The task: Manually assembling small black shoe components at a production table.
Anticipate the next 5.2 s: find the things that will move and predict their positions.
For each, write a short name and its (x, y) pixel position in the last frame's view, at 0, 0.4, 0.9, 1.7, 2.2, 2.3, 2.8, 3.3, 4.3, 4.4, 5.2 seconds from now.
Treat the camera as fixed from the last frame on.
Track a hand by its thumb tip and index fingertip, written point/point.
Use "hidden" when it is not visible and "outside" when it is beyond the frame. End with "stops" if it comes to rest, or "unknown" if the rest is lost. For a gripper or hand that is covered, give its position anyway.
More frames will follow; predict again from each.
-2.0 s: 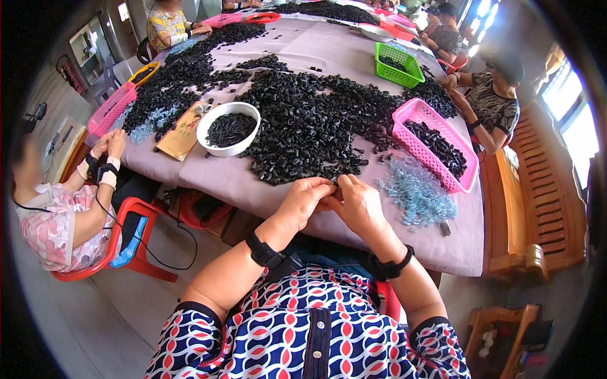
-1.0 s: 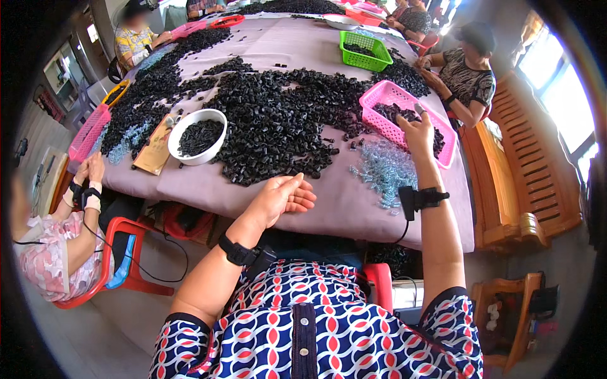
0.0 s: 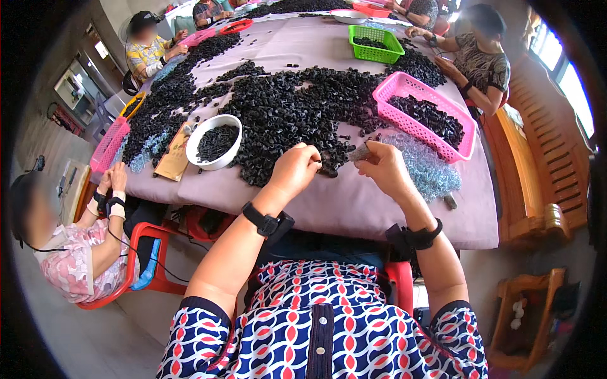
small black plastic component: (316, 162) (324, 179) (320, 184) (315, 191) (320, 196) (319, 195) (320, 187) (315, 193) stops
left hand: (317, 166)/(317, 160) (323, 179)/(324, 175) (324, 201)/(325, 203) (314, 193)/(318, 192) (317, 197)/(322, 192) stops
right hand: (358, 164)/(365, 162) (327, 168)/(326, 163) (328, 208)/(325, 203) (340, 157)/(339, 153) (319, 166)/(318, 162) (319, 169)/(319, 162) (325, 182)/(328, 177) (341, 178)/(343, 176) (342, 172)/(344, 168) (338, 173)/(339, 169) (327, 186)/(331, 180)

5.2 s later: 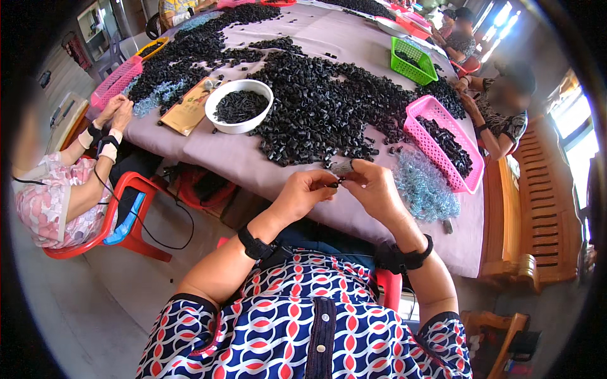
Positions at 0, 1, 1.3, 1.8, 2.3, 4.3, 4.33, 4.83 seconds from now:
small black plastic component: (335, 184) (351, 178) (350, 179) (348, 184) hidden hidden hidden hidden
left hand: (334, 191)/(338, 184) (345, 172)/(352, 173) (348, 176)/(354, 181) (348, 179)/(351, 191) (343, 168)/(346, 188) (335, 187)/(335, 183) (335, 189)/(336, 184) (331, 195)/(333, 190)
right hand: (349, 181)/(354, 177) (338, 186)/(355, 177) (340, 186)/(355, 179) (338, 193)/(354, 183) (389, 153)/(398, 148) (374, 116)/(371, 112) (373, 117)/(371, 113) (368, 122)/(364, 111)

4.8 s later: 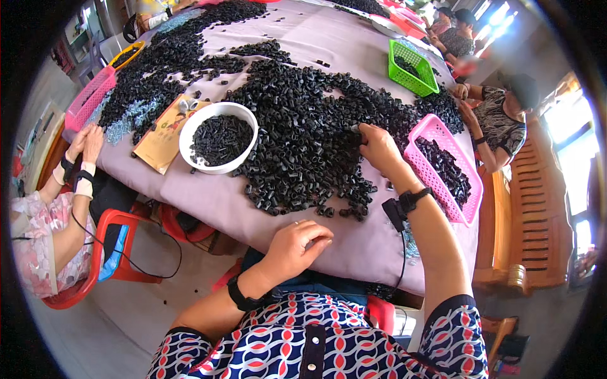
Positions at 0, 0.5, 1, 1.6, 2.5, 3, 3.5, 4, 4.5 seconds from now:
left hand: (326, 242)/(329, 236) (333, 237)/(335, 234) (319, 227)/(322, 225) (328, 228)/(330, 224) (331, 227)/(331, 224) (331, 230)/(331, 226) (328, 228)/(328, 223) (282, 185)/(285, 179) (201, 154)/(203, 157)
right hand: (366, 146)/(361, 133) (377, 145)/(373, 134) (353, 139)/(352, 134) (380, 143)/(380, 136) (371, 149)/(370, 139) (275, 131)/(272, 123) (392, 187)/(397, 182) (388, 238)/(398, 235) (385, 235)/(397, 235)

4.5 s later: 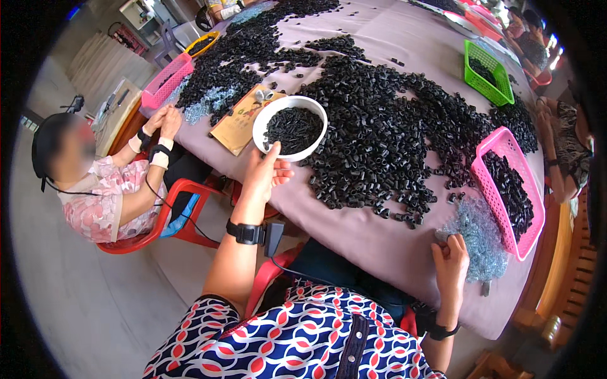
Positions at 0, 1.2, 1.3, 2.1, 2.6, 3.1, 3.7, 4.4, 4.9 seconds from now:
white plastic bowl of black pins: (290, 128) (284, 125) (284, 124) (283, 124) (260, 124) (280, 128) (287, 129) stops
left hand: (272, 142)/(275, 145) (273, 152)/(272, 144) (272, 151)/(269, 143) (272, 145)/(275, 146) (250, 150)/(254, 149) (265, 146)/(265, 148) (255, 159)/(254, 151) (373, 218)/(380, 206) (380, 224)/(385, 218)
right hand: (436, 248)/(447, 251) (437, 249)/(448, 252) (437, 248)/(447, 252) (439, 250)/(450, 254) (437, 251)/(446, 254) (436, 250)/(446, 254) (452, 246)/(458, 254) (450, 242)/(455, 242) (426, 242)/(435, 240)

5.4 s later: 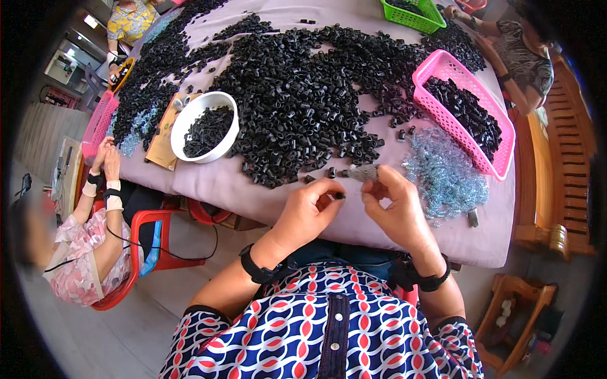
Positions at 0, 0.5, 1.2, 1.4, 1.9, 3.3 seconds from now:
small black plastic component: (339, 195) (357, 203) (356, 208) (358, 206) (320, 175) (345, 190)
left hand: (341, 202)/(344, 193) (352, 210)/(355, 199) (353, 213)/(358, 204) (353, 213)/(357, 203) (314, 181)/(318, 173) (337, 197)/(340, 186)
right hand: (368, 195)/(375, 190) (366, 209)/(375, 203) (369, 205)/(378, 197) (369, 207)/(375, 198) (332, 187)/(327, 156) (506, 283)/(517, 263)

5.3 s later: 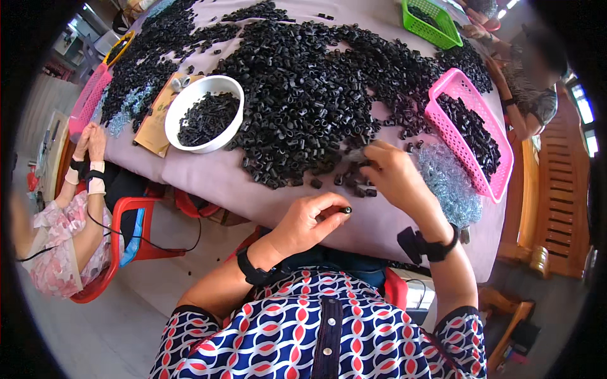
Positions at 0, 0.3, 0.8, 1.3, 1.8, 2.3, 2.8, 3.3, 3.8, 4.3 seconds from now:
right hand: (368, 167)/(367, 156) (386, 150)/(390, 145) (365, 149)/(365, 140) (431, 201)/(440, 186) (372, 235)/(371, 220) (359, 283)/(354, 273) (359, 323)/(353, 315) (387, 228)/(395, 224) (328, 162)/(325, 157) (319, 167)/(315, 162)

